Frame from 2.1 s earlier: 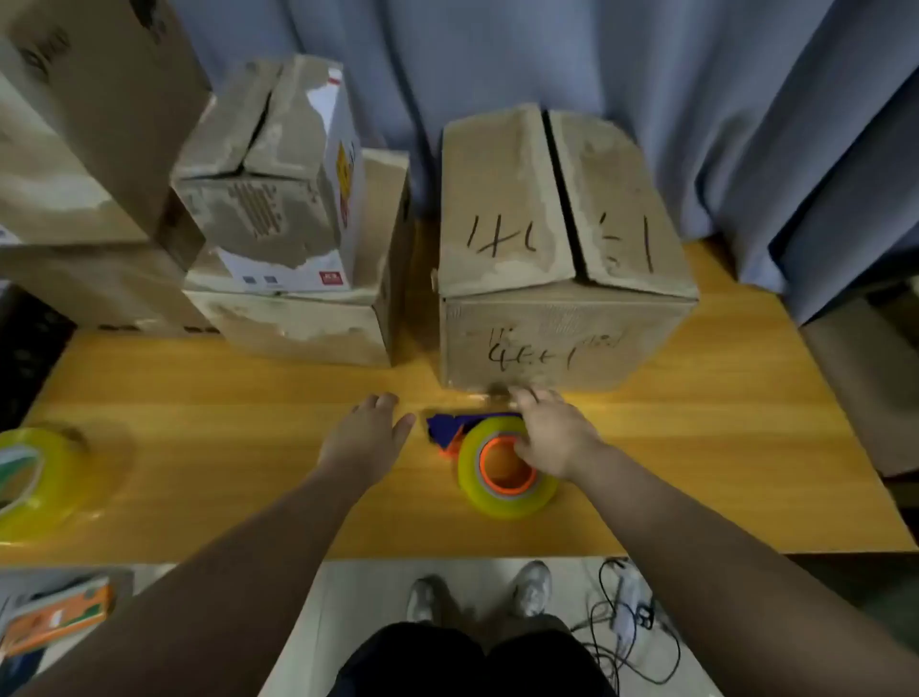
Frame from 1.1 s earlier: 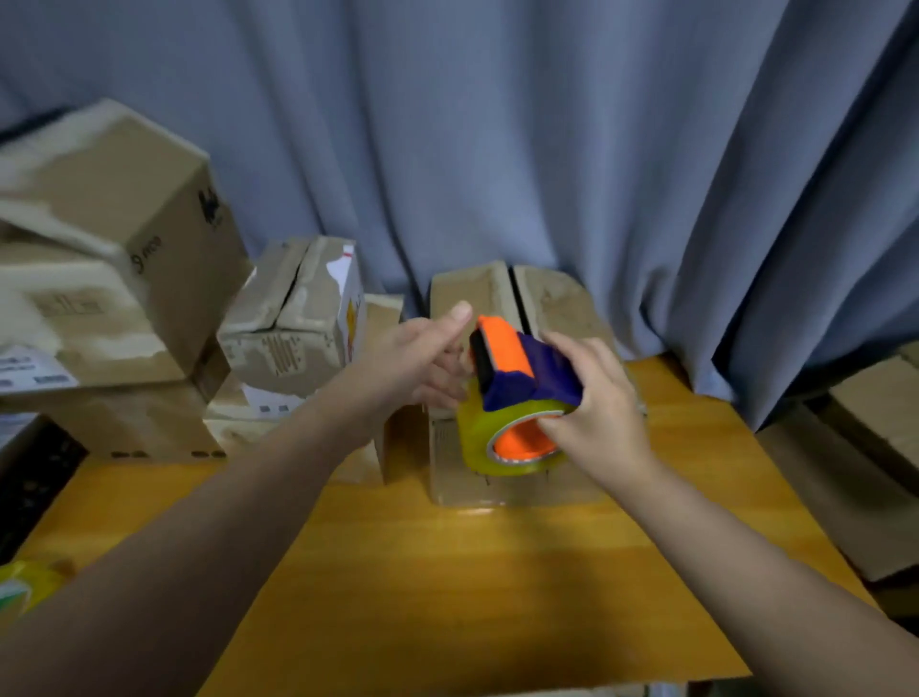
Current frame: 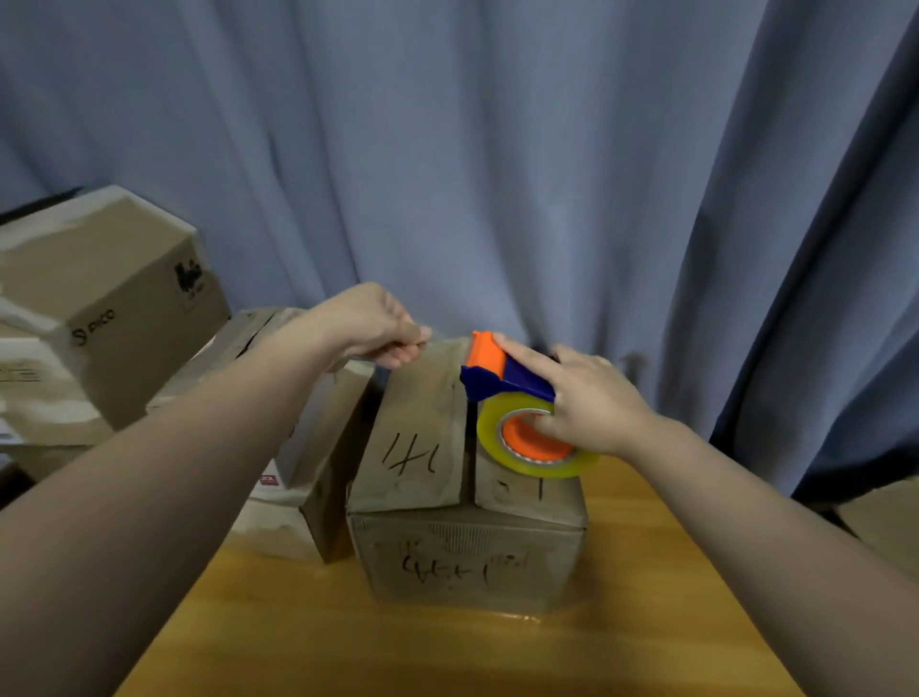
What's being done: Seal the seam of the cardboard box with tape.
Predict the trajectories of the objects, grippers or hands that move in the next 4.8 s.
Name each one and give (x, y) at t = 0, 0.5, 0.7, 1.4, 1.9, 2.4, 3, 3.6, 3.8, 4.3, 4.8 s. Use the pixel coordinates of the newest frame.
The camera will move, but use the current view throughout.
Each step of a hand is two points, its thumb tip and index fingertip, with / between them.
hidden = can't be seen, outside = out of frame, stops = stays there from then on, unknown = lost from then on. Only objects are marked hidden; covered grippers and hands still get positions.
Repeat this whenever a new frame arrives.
blue and orange tape dispenser with yellow roll: (524, 412) (527, 408) (556, 415) (575, 412) (558, 403) (556, 407) (527, 431) (516, 434) (515, 434) (490, 429) (544, 438)
cardboard box with black handwriting: (468, 481) (463, 469) (480, 472) (515, 488) (551, 514) (540, 510) (537, 527) stops
left hand: (431, 328)/(421, 346) (421, 478)/(418, 423) (458, 483)/(439, 434) (446, 509)/(496, 436) (525, 471)/(503, 450) (474, 465)/(473, 415) (455, 390)/(470, 426) (473, 407)/(480, 410) (459, 379)/(463, 389) (404, 399)/(404, 410) (434, 408)/(429, 415)
right hand: (522, 404)/(501, 319) (527, 407)/(553, 338) (556, 411)/(594, 358) (571, 420)/(607, 353) (565, 418)/(580, 350) (563, 419)/(566, 350) (538, 450)/(541, 381) (523, 450)/(527, 375) (519, 447)/(522, 373) (490, 437)/(474, 355) (502, 435)/(478, 373)

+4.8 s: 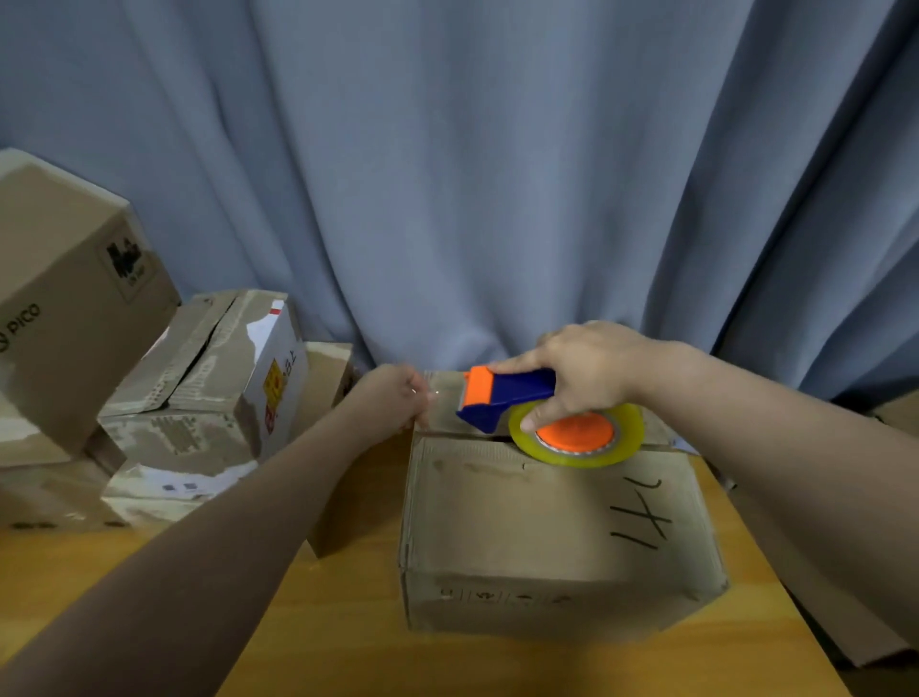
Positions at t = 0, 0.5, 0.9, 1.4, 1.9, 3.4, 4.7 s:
blue and orange tape dispenser with yellow roll: (556, 417) (544, 439) (531, 444) (524, 446) (534, 442) (546, 417) (636, 447)
left hand: (431, 392)/(427, 400) (385, 426)/(376, 430) (378, 433)/(369, 446) (406, 440)/(390, 456) (415, 410)/(452, 434) (480, 483)/(453, 399) (575, 494)/(521, 419)
right hand: (513, 418)/(479, 354) (488, 429)/(463, 387) (475, 427)/(464, 407) (471, 429)/(463, 412) (462, 433)/(482, 411) (501, 371)/(483, 375) (601, 440)/(570, 404)

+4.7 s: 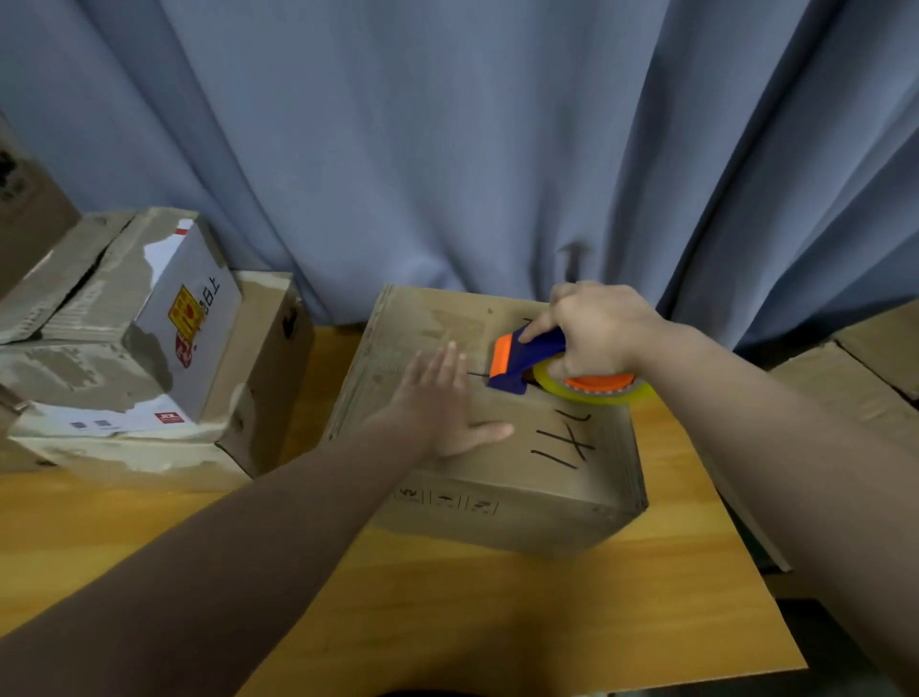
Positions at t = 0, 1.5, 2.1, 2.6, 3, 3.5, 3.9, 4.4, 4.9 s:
blue and orange tape dispenser with yellow roll: (572, 372) (502, 342) (496, 362) (586, 384) (583, 389) (598, 385) (595, 377) (593, 390) (634, 420)
cardboard box with black handwriting: (485, 417) (401, 399) (399, 407) (403, 405) stops
left hand: (509, 422)/(461, 347) (423, 380)/(390, 326) (424, 381)/(395, 332) (447, 386)/(421, 333) (384, 356)/(334, 314) (502, 404)/(475, 344) stops
right hand: (535, 365)/(506, 328) (449, 298)/(433, 307) (450, 356)/(422, 323) (544, 377)/(504, 348) (539, 382)/(509, 347) (542, 357)/(547, 303) (528, 344)/(537, 332) (524, 347)/(539, 337) (554, 382)/(612, 389)

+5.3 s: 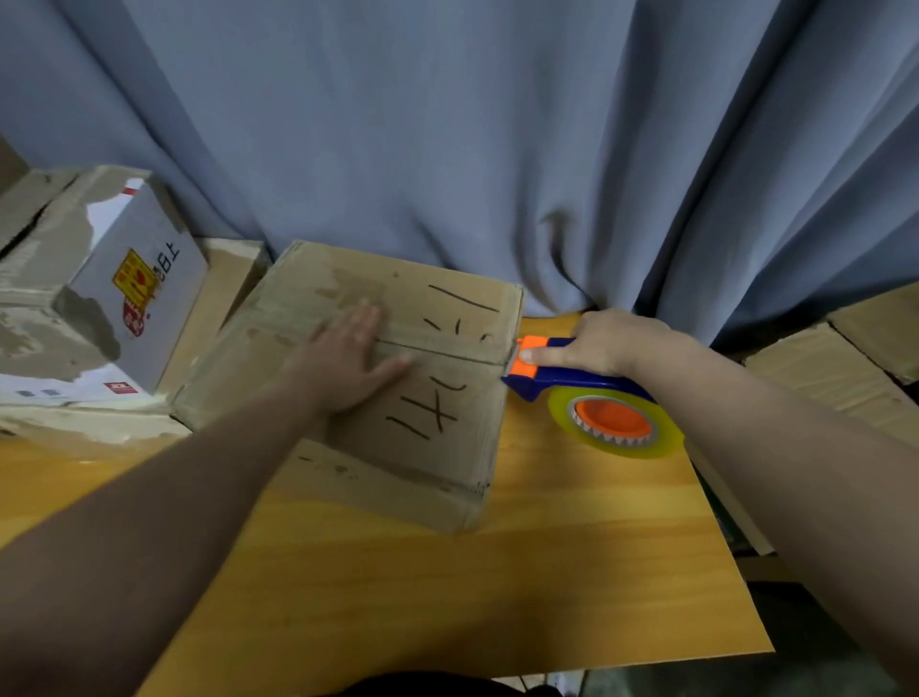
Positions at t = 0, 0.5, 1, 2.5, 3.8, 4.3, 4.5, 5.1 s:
blue and orange tape dispenser with yellow roll: (599, 402) (599, 405) (583, 403) (588, 465) (566, 464) stops
cardboard box with black handwriting: (366, 377) (386, 348) (388, 336) (415, 343) (419, 344) (421, 342) stops
left hand: (414, 356)/(383, 301) (510, 397)/(503, 320) (503, 381)/(505, 316) (512, 362)/(510, 315) (517, 367)/(508, 317) (509, 372)/(511, 316) (522, 366)/(509, 316) (493, 353)/(490, 312)
right hand: (517, 351)/(578, 367) (538, 383)/(572, 351) (560, 432)/(565, 314) (551, 445)/(552, 435) (543, 322)/(518, 347) (537, 375)/(549, 380) (530, 383)/(553, 397) (533, 345)/(536, 327)

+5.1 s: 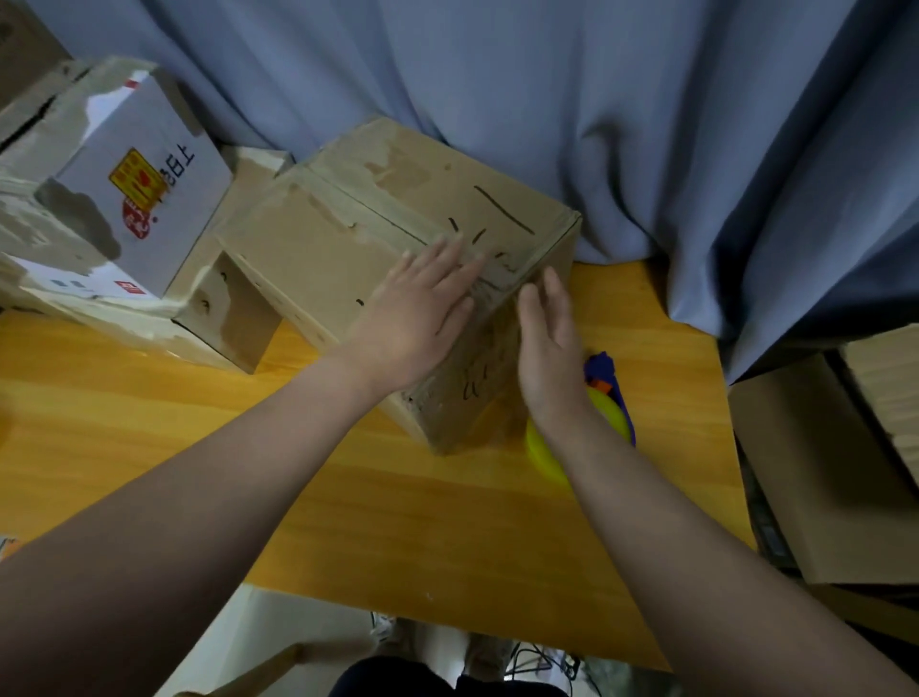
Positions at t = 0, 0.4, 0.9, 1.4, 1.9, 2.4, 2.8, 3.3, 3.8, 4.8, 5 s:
blue and orange tape dispenser with yellow roll: (592, 420) (592, 420) (592, 420) (592, 420) (592, 420) (592, 420) (581, 435) (544, 461) (356, 411) (338, 421) (352, 390)
cardboard box with black handwriting: (406, 273) (398, 271) (385, 292) (400, 319) (378, 308) (411, 296) (415, 266) (404, 274) stops
left hand: (470, 293)/(479, 243) (456, 317)/(465, 270) (442, 398)/(454, 301) (394, 253)/(368, 212) (437, 323)/(422, 241) (452, 402)/(490, 317) (460, 349)/(482, 281) (429, 327)/(443, 309) (257, 311)/(278, 371) (188, 328)/(177, 347) (160, 308)/(151, 330)
right hand: (524, 288)/(545, 269) (518, 313)/(505, 314) (521, 198)/(573, 168) (467, 280)/(486, 243) (481, 270)/(501, 237) (545, 316)/(562, 287) (585, 432)/(615, 377) (542, 461)/(581, 409) (317, 416)/(353, 326) (288, 438)/(265, 313) (321, 411)/(249, 292)

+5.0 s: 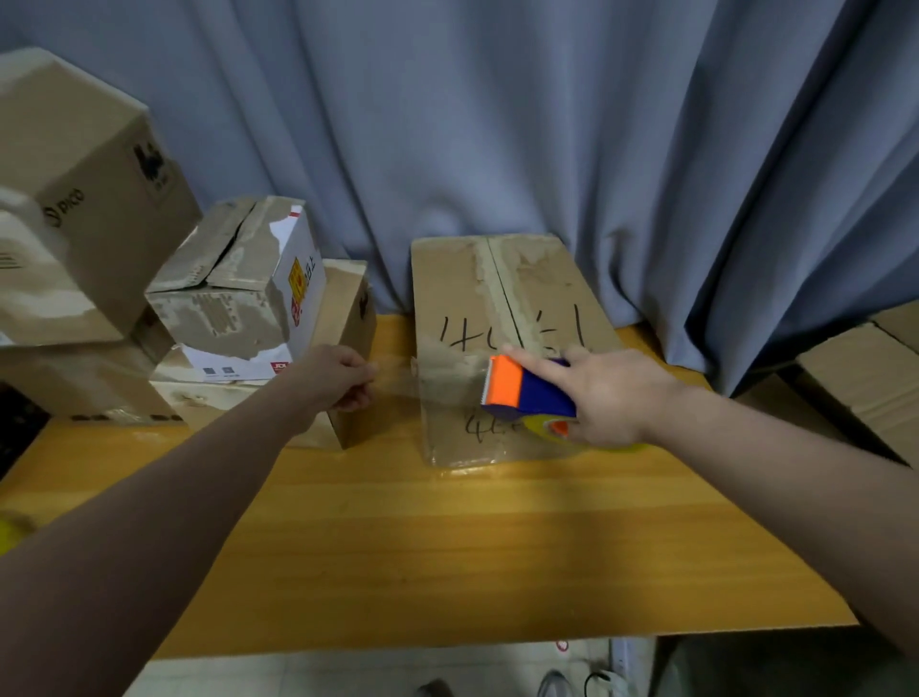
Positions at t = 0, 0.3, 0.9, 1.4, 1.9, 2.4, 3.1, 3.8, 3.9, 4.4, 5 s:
blue and orange tape dispenser with yellow roll: (549, 404) (525, 375) (520, 367) (512, 370) (514, 371) (517, 370) (521, 367) (566, 352) (606, 347) (623, 355) (564, 375)
cardboard box with black handwriting: (511, 342) (511, 342) (511, 342) (511, 342) (511, 342) (511, 342) (511, 342) (505, 342) (506, 342) (510, 344) (480, 349)
left hand: (376, 367)/(371, 383) (375, 353)/(361, 384) (371, 376)/(359, 399) (402, 395)/(393, 419) (393, 384)/(390, 395) (404, 395)/(401, 349) (434, 386)/(436, 356) (430, 400)/(434, 359) (434, 396)/(435, 355) (461, 397)/(444, 345) (459, 399)/(453, 347)
right hand: (540, 417)/(504, 333) (530, 373)/(480, 346) (512, 355)/(454, 344) (501, 358)/(448, 351) (499, 358)/(446, 350) (500, 358)/(447, 350) (504, 355)/(448, 344) (548, 356)/(488, 314) (579, 351)/(518, 307) (589, 356)/(533, 328) (534, 357)/(518, 351)

